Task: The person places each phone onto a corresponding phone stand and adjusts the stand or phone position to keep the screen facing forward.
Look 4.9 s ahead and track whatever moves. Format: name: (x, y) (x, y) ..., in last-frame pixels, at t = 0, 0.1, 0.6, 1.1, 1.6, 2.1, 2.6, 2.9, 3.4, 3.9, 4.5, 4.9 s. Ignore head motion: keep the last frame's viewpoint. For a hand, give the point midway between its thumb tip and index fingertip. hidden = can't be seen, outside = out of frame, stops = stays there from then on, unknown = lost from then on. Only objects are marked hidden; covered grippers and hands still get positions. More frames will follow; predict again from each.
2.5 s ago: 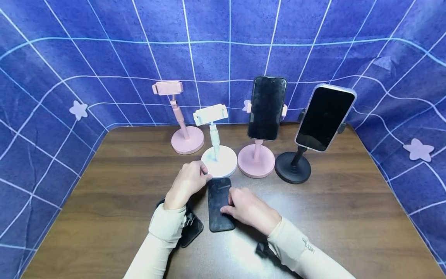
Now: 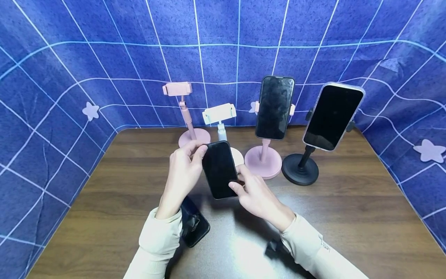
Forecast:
black smartphone: (221, 170) (222, 168) (225, 159) (232, 141) (240, 132) (252, 126) (257, 124) (256, 125) (254, 127) (256, 127) (251, 126) (244, 121)
left hand: (202, 145) (204, 144) (203, 135) (219, 132) (231, 145) (238, 160) (235, 149) (235, 149) (235, 148) (238, 150) (236, 147) (230, 143)
right hand: (227, 182) (227, 180) (234, 170) (240, 156) (248, 148) (259, 144) (262, 142) (263, 143) (260, 144) (260, 143) (256, 140) (251, 146)

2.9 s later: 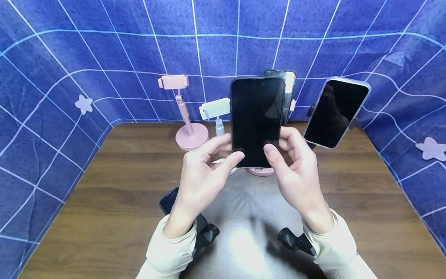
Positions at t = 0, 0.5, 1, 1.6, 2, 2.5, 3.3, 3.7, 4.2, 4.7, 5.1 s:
black smartphone: (256, 122) (254, 124) (256, 125) (251, 123) (243, 119) (240, 122) (239, 122) (233, 118) (224, 112) (220, 111) (218, 109)
left hand: (233, 147) (233, 146) (237, 148) (234, 145) (228, 141) (225, 140) (224, 137) (213, 131) (194, 112) (203, 111) (204, 111)
right hand: (262, 141) (259, 143) (259, 142) (255, 138) (250, 143) (246, 148) (243, 145) (235, 140) (228, 131) (225, 129) (224, 128)

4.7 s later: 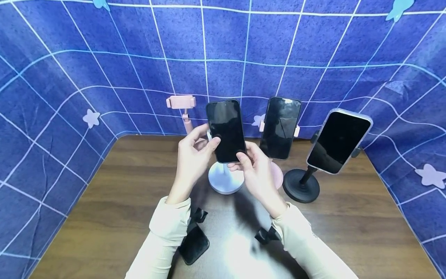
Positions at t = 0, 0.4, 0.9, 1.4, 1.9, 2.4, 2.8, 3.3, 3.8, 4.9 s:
right hand: (231, 149) (230, 148) (240, 133) (230, 133) (228, 131) (230, 132) (230, 134) (236, 134) (235, 132) (229, 136)

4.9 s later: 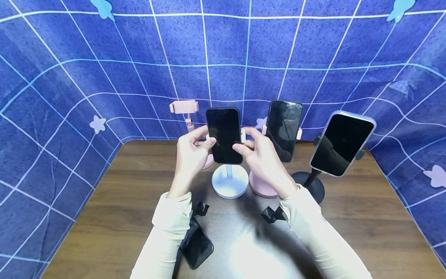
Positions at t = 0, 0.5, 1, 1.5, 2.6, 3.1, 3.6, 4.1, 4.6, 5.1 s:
left hand: (210, 133) (209, 133) (209, 133) (211, 134) (213, 145) (211, 167) (206, 190) (196, 201) (186, 199) (182, 174)
right hand: (231, 140) (233, 136) (233, 136) (235, 133) (232, 149) (231, 171) (227, 207) (222, 231) (210, 234) (202, 209)

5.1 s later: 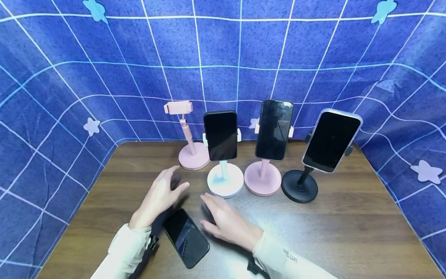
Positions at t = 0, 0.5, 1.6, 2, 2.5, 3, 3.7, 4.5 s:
pink phone stand: (187, 134) (187, 134) (190, 139) (189, 136) (187, 137) (180, 145) (178, 152) (180, 157)
left hand: (177, 175) (178, 156) (187, 120) (182, 121) (180, 124) (173, 132) (171, 140) (173, 146)
right hand: (197, 208) (189, 185) (186, 166) (191, 164) (190, 167) (187, 176) (188, 184) (190, 191)

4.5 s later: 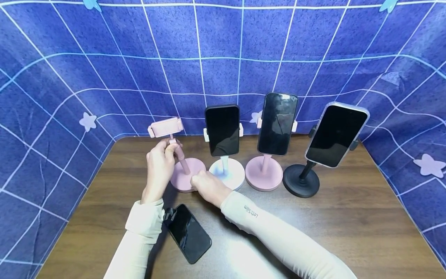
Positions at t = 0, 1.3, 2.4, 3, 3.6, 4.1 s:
pink phone stand: (180, 153) (180, 160) (179, 166) stops
left hand: (172, 142) (172, 150) (169, 156) (170, 158) (165, 174) (167, 212)
right hand: (190, 187) (193, 194) (193, 201) (197, 202) (195, 213) (195, 247)

